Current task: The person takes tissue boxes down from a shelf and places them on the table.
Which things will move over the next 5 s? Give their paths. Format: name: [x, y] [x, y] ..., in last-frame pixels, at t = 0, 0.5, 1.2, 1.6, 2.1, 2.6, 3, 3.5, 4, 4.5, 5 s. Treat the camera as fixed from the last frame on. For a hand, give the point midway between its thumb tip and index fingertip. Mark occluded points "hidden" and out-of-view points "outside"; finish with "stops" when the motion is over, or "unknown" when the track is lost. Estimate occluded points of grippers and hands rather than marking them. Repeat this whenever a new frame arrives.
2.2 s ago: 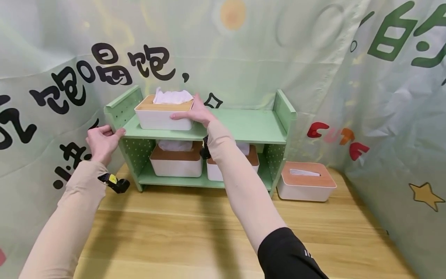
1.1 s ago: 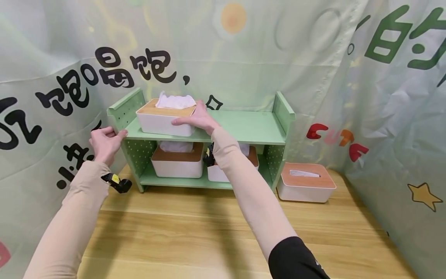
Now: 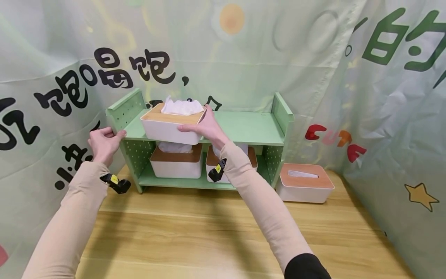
white tissue box with light wood lid: [174, 122] [178, 123] [181, 122] [181, 120] [182, 120] [189, 123] [196, 126] [209, 137] [216, 146] [221, 159] [228, 172]
right hand: [194, 114] [200, 111] [202, 111] [201, 110] [204, 109] [211, 114] [221, 116] [235, 125] [244, 137] [248, 152] [252, 166]

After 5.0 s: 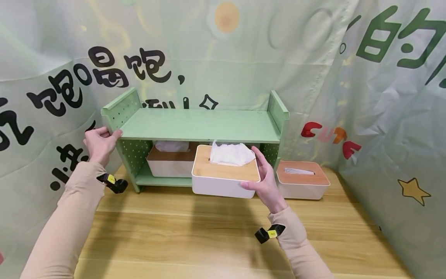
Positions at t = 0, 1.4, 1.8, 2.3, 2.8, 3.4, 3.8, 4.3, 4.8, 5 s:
white tissue box with light wood lid: [225, 170] [255, 195] [269, 196] [283, 200] [290, 203] [298, 208] [300, 211] [299, 216] [302, 218] [304, 219]
right hand: [249, 164] [278, 189] [291, 191] [306, 195] [313, 199] [321, 203] [323, 205] [321, 209] [324, 213] [325, 215]

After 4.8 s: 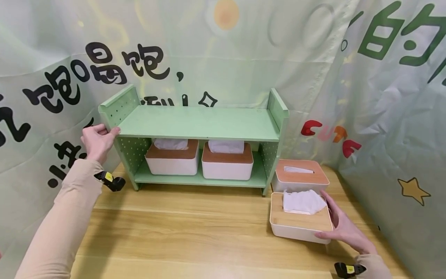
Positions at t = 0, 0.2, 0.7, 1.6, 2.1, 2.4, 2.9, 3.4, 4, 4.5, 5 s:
right hand: [323, 212] [324, 215] [324, 216] [327, 201] [328, 201] unknown

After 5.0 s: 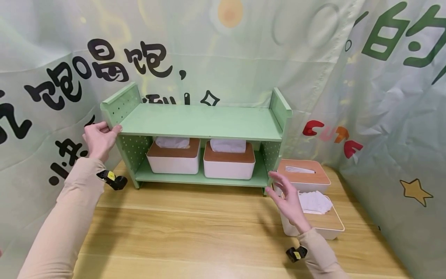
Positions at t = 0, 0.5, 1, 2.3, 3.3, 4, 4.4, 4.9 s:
right hand: [273, 181] [263, 175] [258, 167] [250, 155] stops

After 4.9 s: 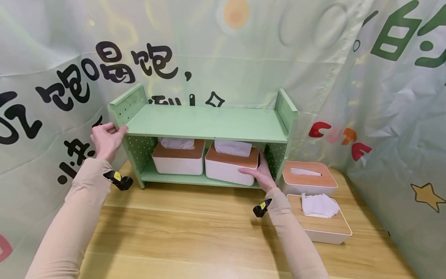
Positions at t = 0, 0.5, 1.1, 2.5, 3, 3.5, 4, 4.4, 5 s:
white tissue box with orange wood lid: [232, 164] [232, 165] [233, 167] [237, 175] [238, 177] [239, 180] [241, 185] [242, 190] [242, 196]
right hand: [254, 157] [254, 159] [256, 161] [261, 169] [262, 172] [264, 176] [266, 180] [266, 185] [267, 191]

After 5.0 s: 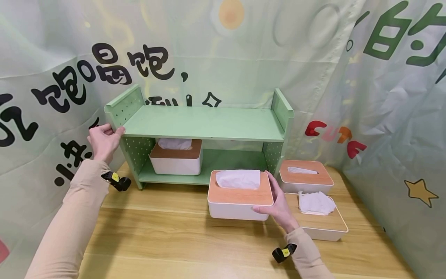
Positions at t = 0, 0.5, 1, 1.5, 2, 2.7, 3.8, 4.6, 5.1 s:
white tissue box with orange wood lid: [240, 195] [240, 198] [240, 201] [239, 204] [239, 206] [241, 207] [244, 208] stops
right hand: [264, 189] [264, 193] [264, 196] [263, 198] [263, 200] [265, 203] [269, 204] stops

